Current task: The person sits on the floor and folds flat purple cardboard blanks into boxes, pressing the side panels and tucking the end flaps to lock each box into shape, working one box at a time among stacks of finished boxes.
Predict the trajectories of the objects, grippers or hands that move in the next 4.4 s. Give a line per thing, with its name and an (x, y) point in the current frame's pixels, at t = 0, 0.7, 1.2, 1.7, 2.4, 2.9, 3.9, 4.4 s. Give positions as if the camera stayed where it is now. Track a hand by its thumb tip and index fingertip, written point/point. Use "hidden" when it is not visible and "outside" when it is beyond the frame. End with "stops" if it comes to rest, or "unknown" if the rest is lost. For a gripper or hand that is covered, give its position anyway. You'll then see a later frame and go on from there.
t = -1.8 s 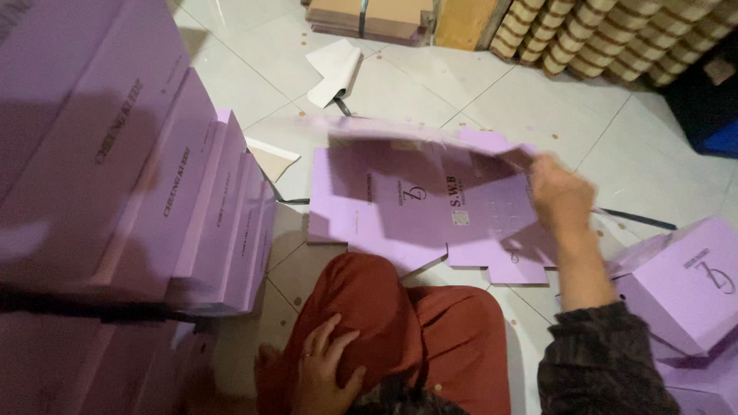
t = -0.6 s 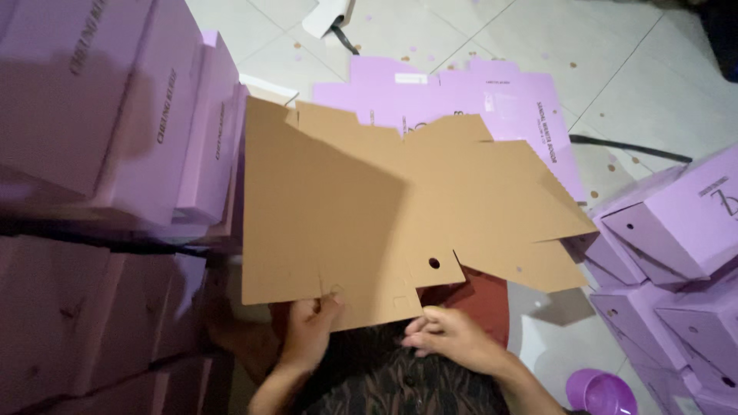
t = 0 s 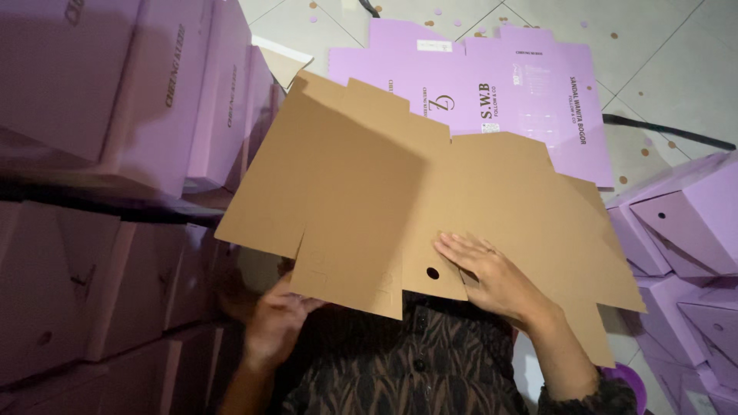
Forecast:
purple cardboard box blank with brown inside: (427, 207) (442, 194) (447, 190) (448, 196) (443, 193) (441, 166) (460, 56) (437, 72)
left hand: (305, 314)/(315, 279) (392, 264)/(396, 250) (391, 240)/(370, 199) (391, 240)/(367, 200) (387, 238)/(364, 199) (420, 291)/(423, 282) (512, 252)/(500, 245) (361, 101)/(341, 62)
right hand: (453, 275)/(437, 242) (444, 271)/(434, 256) (440, 257)/(454, 242) (484, 320)/(481, 255) (484, 253)/(506, 244) (532, 202)/(552, 209) (531, 303)/(557, 287) (617, 335)/(669, 306)

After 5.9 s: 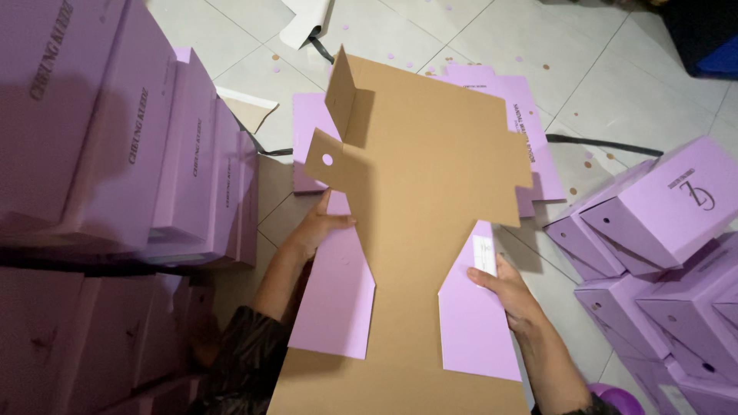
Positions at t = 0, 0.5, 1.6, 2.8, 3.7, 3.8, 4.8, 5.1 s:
purple cardboard box blank with brown inside: (417, 213) (435, 204) (441, 204) (434, 179) (444, 217) (448, 219) (449, 229) (449, 228)
left hand: (359, 217)/(346, 177) (369, 233)/(368, 208) (346, 298)/(356, 280) (339, 269)/(344, 256) (361, 253)/(346, 240) (357, 251)/(339, 241) (381, 221)/(313, 175) (361, 221)/(306, 189)
right hand: (471, 268)/(468, 253) (483, 237)/(489, 228) (485, 339)/(476, 292) (491, 215)/(486, 223) (515, 333)/(517, 328) (517, 345)/(517, 343) (502, 353)/(500, 350) (499, 354)/(497, 346)

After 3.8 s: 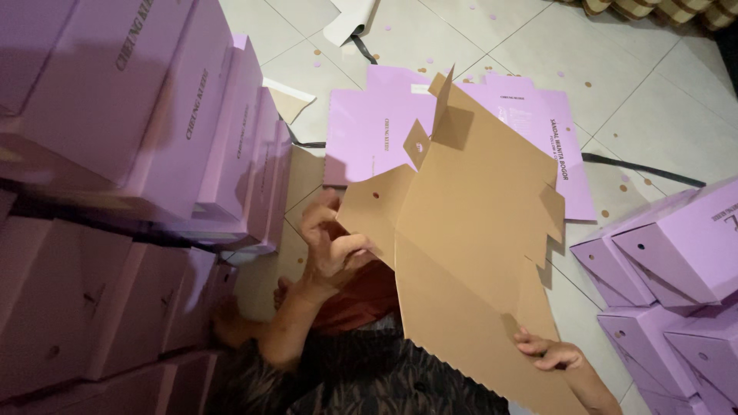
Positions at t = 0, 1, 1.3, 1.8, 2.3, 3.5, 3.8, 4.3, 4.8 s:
purple cardboard box blank with brown inside: (473, 228) (472, 239) (471, 238) (474, 230) (473, 223) (462, 249) (472, 255) (478, 249) (468, 253)
left hand: (380, 249)/(364, 237) (404, 223)/(342, 170) (384, 221)/(333, 184) (391, 231)/(380, 188) (403, 261)/(399, 235) (383, 286)/(379, 281) (369, 274)/(377, 267) (344, 274)/(341, 270) (377, 324)/(367, 308)
right hand: (530, 364)/(530, 361) (513, 370)/(511, 366) (510, 371)/(509, 362) (528, 339)/(518, 324) (585, 308)/(563, 304) (586, 405)/(562, 368) outside/(549, 381) (656, 385)/(614, 370) (535, 359)/(539, 349)

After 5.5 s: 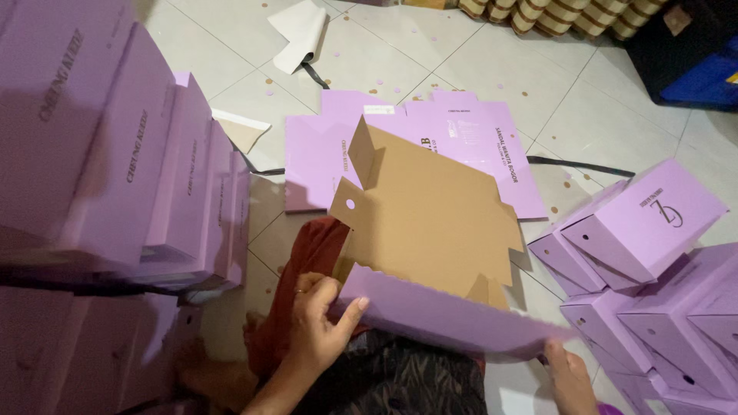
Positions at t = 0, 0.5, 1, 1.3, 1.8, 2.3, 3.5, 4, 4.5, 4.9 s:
purple cardboard box blank with brown inside: (424, 242) (428, 243) (423, 245) (424, 241) (427, 237) (403, 257) (407, 252) (425, 254) (420, 266) (417, 265)
left hand: (362, 302)/(339, 301) (357, 292)/(350, 256) (418, 343)/(388, 326) (421, 327)/(385, 314) (449, 328)/(420, 311) (326, 242)/(308, 256) (346, 263)/(328, 265) (429, 145)/(428, 138) (399, 182)/(400, 187) (409, 221)/(403, 212)
right hand: (549, 325)/(522, 331) (485, 330)/(489, 314) (443, 357)/(461, 351) (444, 343)/(471, 342) (428, 338)/(434, 325) (432, 356)/(419, 301) (413, 318)/(410, 287) (392, 327)/(394, 289) (404, 340)/(406, 306) (403, 336)/(406, 299)

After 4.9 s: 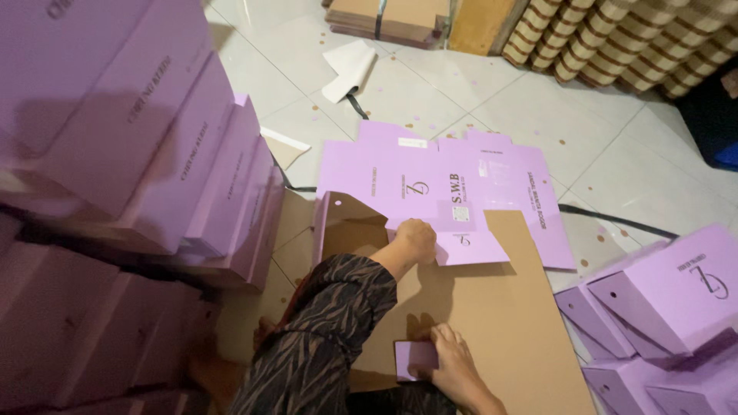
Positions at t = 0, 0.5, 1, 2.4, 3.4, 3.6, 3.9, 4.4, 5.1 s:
purple cardboard box blank with brown inside: (432, 300) (428, 300) (413, 309) (415, 267) (431, 257) (428, 246) (419, 232) (429, 231) (441, 259)
left hand: (430, 253)/(426, 244) (425, 246)/(418, 229) (419, 246)/(414, 224) (386, 317)/(391, 310) (394, 316)/(388, 307) (390, 305)/(394, 299) (404, 289)/(400, 279) (430, 287)/(425, 242) (441, 321)/(442, 321)
right hand: (409, 371)/(417, 333) (401, 362)/(422, 307) (403, 377)/(426, 314) (535, 345)/(547, 343) (442, 295)/(456, 286) (418, 298)/(421, 293) (415, 307)/(410, 281) (458, 302)/(507, 257) (469, 334)/(471, 311)

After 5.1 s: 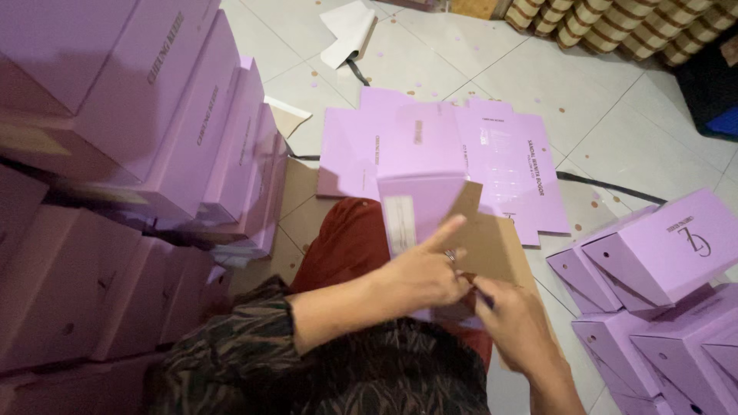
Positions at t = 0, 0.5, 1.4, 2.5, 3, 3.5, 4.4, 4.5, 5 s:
purple cardboard box blank with brown inside: (444, 225) (416, 218) (462, 221) (458, 226) (449, 221) (453, 221) (453, 226) (454, 225) (462, 229)
left hand: (445, 283)/(445, 283) (402, 243)/(400, 199) (419, 269)/(425, 261) (393, 301)/(386, 279) (397, 303)/(390, 295) (396, 313)/(390, 307) (420, 284)/(402, 219) (428, 275)/(413, 212) (422, 266)/(430, 227)
right hand: (470, 295)/(472, 274) (507, 286)/(513, 278) (465, 294)/(467, 281) (414, 309)/(426, 307) (406, 300)/(409, 306) (414, 289)/(421, 289) (446, 310)/(435, 297) (448, 311)/(440, 296) (439, 311)/(438, 301)

